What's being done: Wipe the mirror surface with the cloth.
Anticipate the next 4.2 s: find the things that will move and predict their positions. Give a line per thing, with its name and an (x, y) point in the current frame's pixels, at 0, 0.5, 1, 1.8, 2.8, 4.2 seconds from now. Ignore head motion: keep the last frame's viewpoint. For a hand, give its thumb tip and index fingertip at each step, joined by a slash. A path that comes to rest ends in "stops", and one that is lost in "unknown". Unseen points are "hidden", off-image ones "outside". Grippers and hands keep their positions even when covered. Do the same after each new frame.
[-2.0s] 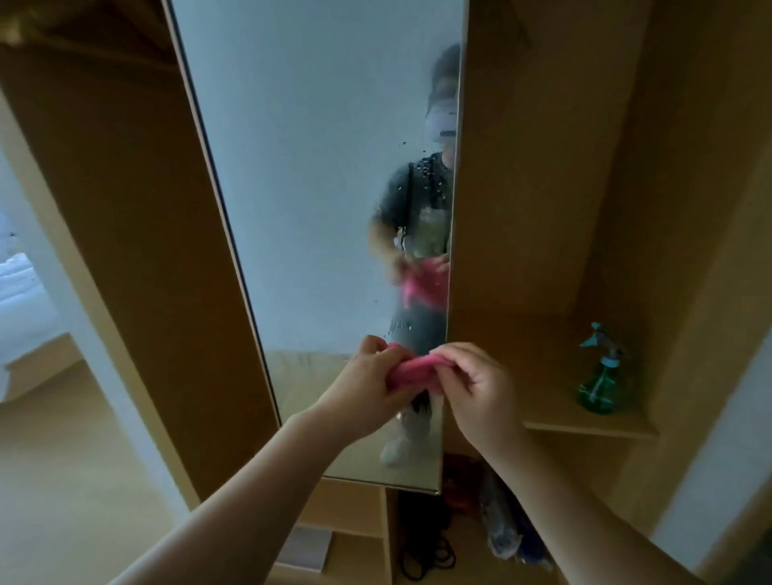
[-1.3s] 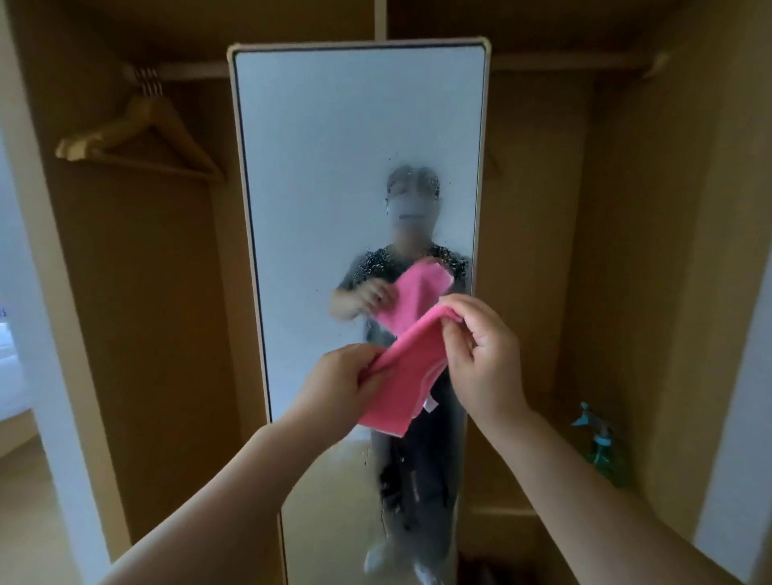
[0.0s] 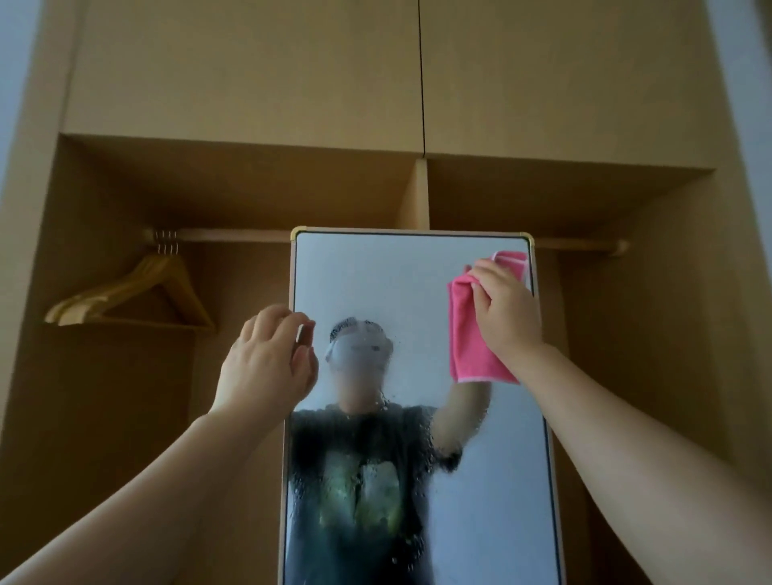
pink cloth: (485, 320) (480, 313) (473, 311) (482, 343) (481, 344) (433, 389)
left hand: (302, 344)/(301, 322) (296, 347)/(287, 323) (298, 346)/(287, 315) stops
right hand: (475, 280)/(468, 267) (455, 290)/(469, 259) (447, 290)/(466, 257) (456, 333)/(466, 301) (461, 335)/(465, 300) (401, 391)/(401, 351)

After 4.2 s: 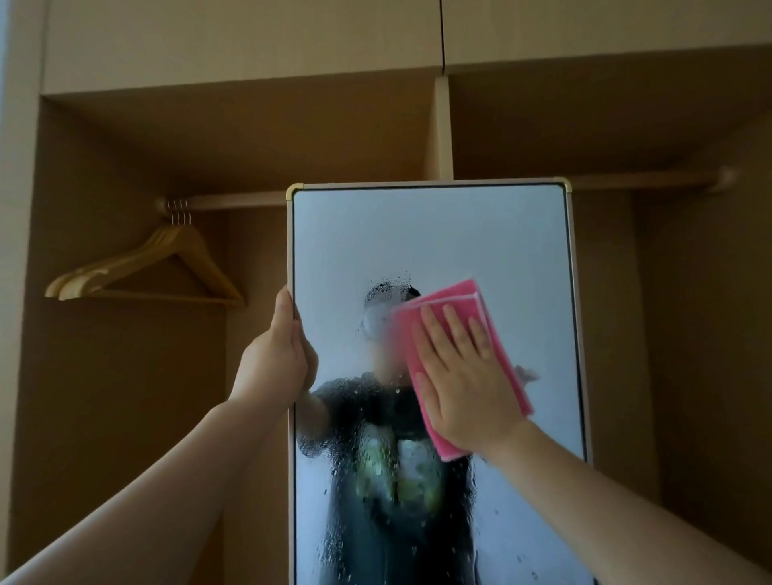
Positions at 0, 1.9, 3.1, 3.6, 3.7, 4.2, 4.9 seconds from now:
pink cloth: (460, 368) (410, 283) (377, 335) (355, 248) (354, 249) (353, 255) (340, 388)
left hand: (294, 321)/(285, 283) (293, 333)/(282, 288) (294, 338)/(285, 291) (290, 336)/(304, 331) (284, 352)/(297, 347) (276, 464)/(294, 409) (289, 490)/(303, 412)
right hand: (418, 370)/(419, 322) (369, 283)/(366, 238) (337, 333)/(329, 289) (312, 246)/(309, 201) (312, 247)/(308, 202) (306, 246)/(303, 203) (290, 388)/(298, 332)

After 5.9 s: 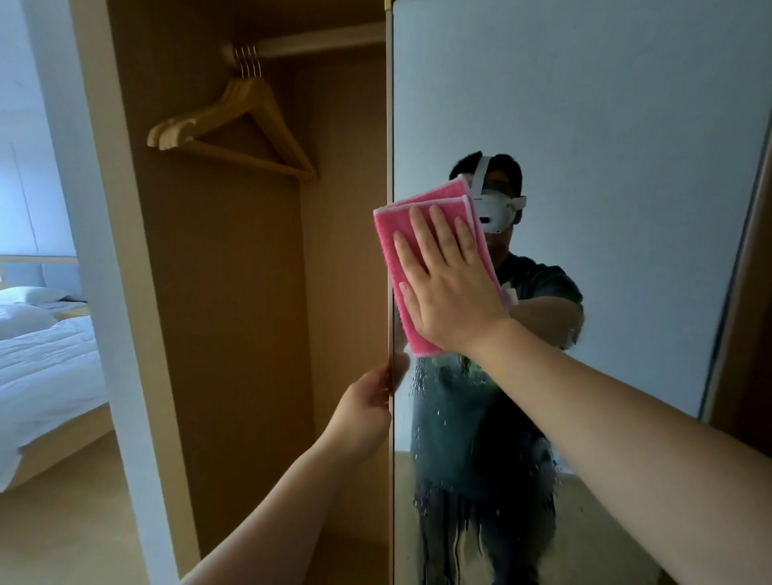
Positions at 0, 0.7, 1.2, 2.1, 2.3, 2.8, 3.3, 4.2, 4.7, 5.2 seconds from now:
pink cloth: (438, 267) (435, 299) (434, 378) (468, 346) (503, 293) (510, 309) (516, 442) (612, 320) (619, 332) (647, 472)
left hand: (389, 415)/(407, 367) (400, 432)/(407, 378) (388, 433)/(404, 378) (392, 413)/(405, 381) (387, 404)/(401, 376) (387, 387)/(395, 375) (386, 388)/(396, 373) (386, 391)/(398, 383) stops
right hand: (400, 276)/(400, 222) (389, 302)/(403, 250) (393, 383)/(404, 335) (438, 351)/(435, 302) (468, 293)/(471, 244) (475, 311)/(481, 262) (486, 457)/(482, 408) (576, 310)/(592, 259) (574, 317)/(592, 269) (611, 457)/(637, 413)

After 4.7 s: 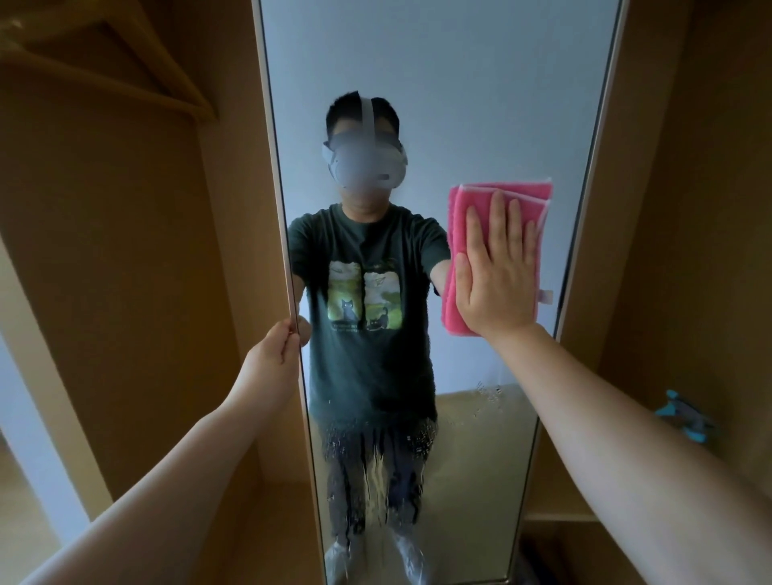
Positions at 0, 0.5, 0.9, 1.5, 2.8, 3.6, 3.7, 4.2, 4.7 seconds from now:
pink cloth: (497, 258) (521, 376) (531, 330) (544, 252) (525, 365) (515, 411) (512, 428) (498, 470) (494, 419)
left hand: (293, 333)/(305, 324) (292, 333)/(303, 323) (292, 336)/(302, 320) (290, 335)/(302, 325) (307, 424)/(331, 437) (307, 474)/(328, 482) (312, 480)/(330, 490) (316, 478)/(323, 470) (316, 480)/(326, 483)
right hand: (461, 247)/(476, 202) (495, 368)/(515, 330) (501, 315)/(519, 272) (510, 244)/(529, 199) (494, 355)/(513, 316) (487, 410)/(500, 370) (484, 427)/(496, 388) (468, 469)/(471, 431) (467, 419)/(472, 377)

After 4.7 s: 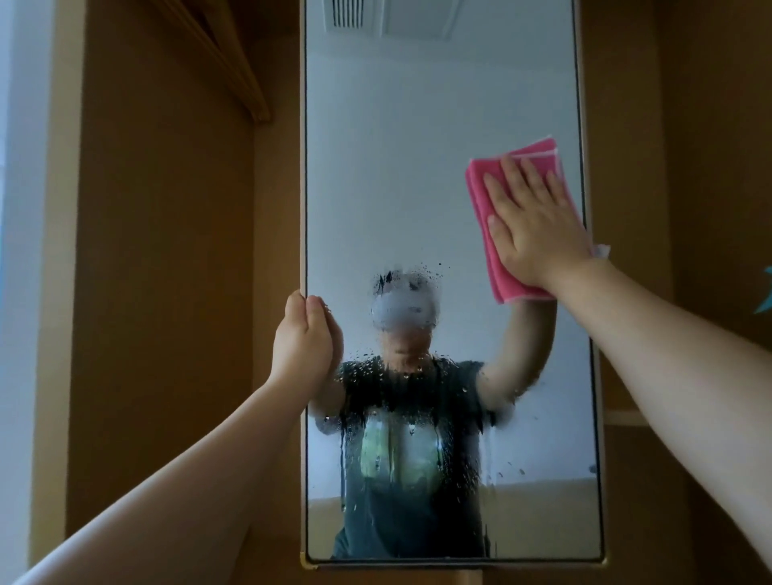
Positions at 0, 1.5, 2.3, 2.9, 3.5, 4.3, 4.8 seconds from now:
pink cloth: (526, 221) (477, 324) (439, 200) (418, 347) (398, 278) (371, 240) (373, 306)
left hand: (307, 295)/(319, 313) (318, 297)/(318, 314) (317, 297)/(319, 311) (315, 297)/(312, 303) (317, 294)/(308, 302) (314, 348)/(321, 336) (298, 401)/(310, 368)
right hand: (491, 212)/(492, 170) (437, 329)/(424, 287) (399, 201)/(397, 162) (374, 352)/(367, 303) (358, 279)/(350, 238) (327, 252)/(315, 211) (332, 319)/(319, 275)

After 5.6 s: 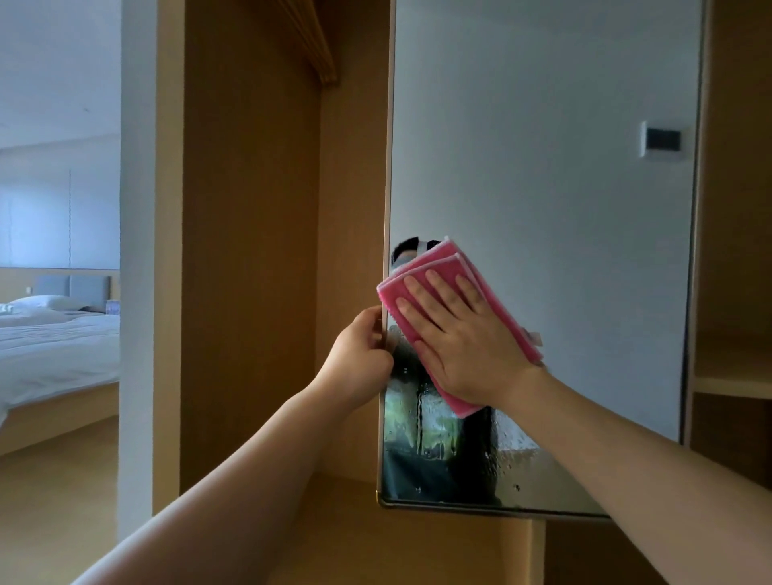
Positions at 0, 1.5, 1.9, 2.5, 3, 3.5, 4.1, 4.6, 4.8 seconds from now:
pink cloth: (457, 326) (437, 426) (480, 382) (534, 346) (546, 445) (578, 415) (650, 371) (647, 464) (642, 467)
left hand: (378, 359)/(397, 317) (383, 428)/(397, 416) (378, 438)/(398, 410) (363, 429)/(394, 406) (370, 429)/(397, 412) (373, 427)/(400, 415) (372, 427)/(398, 415) (376, 415)/(387, 430) (378, 414)/(387, 429)
right hand: (416, 337)/(403, 290) (396, 433)/(396, 379) (438, 385)/(437, 332) (498, 344)/(503, 295) (509, 443)/(515, 388) (545, 411)/(550, 357) (616, 355)/(633, 308) (611, 443)/(630, 398) (606, 444)/(627, 400)

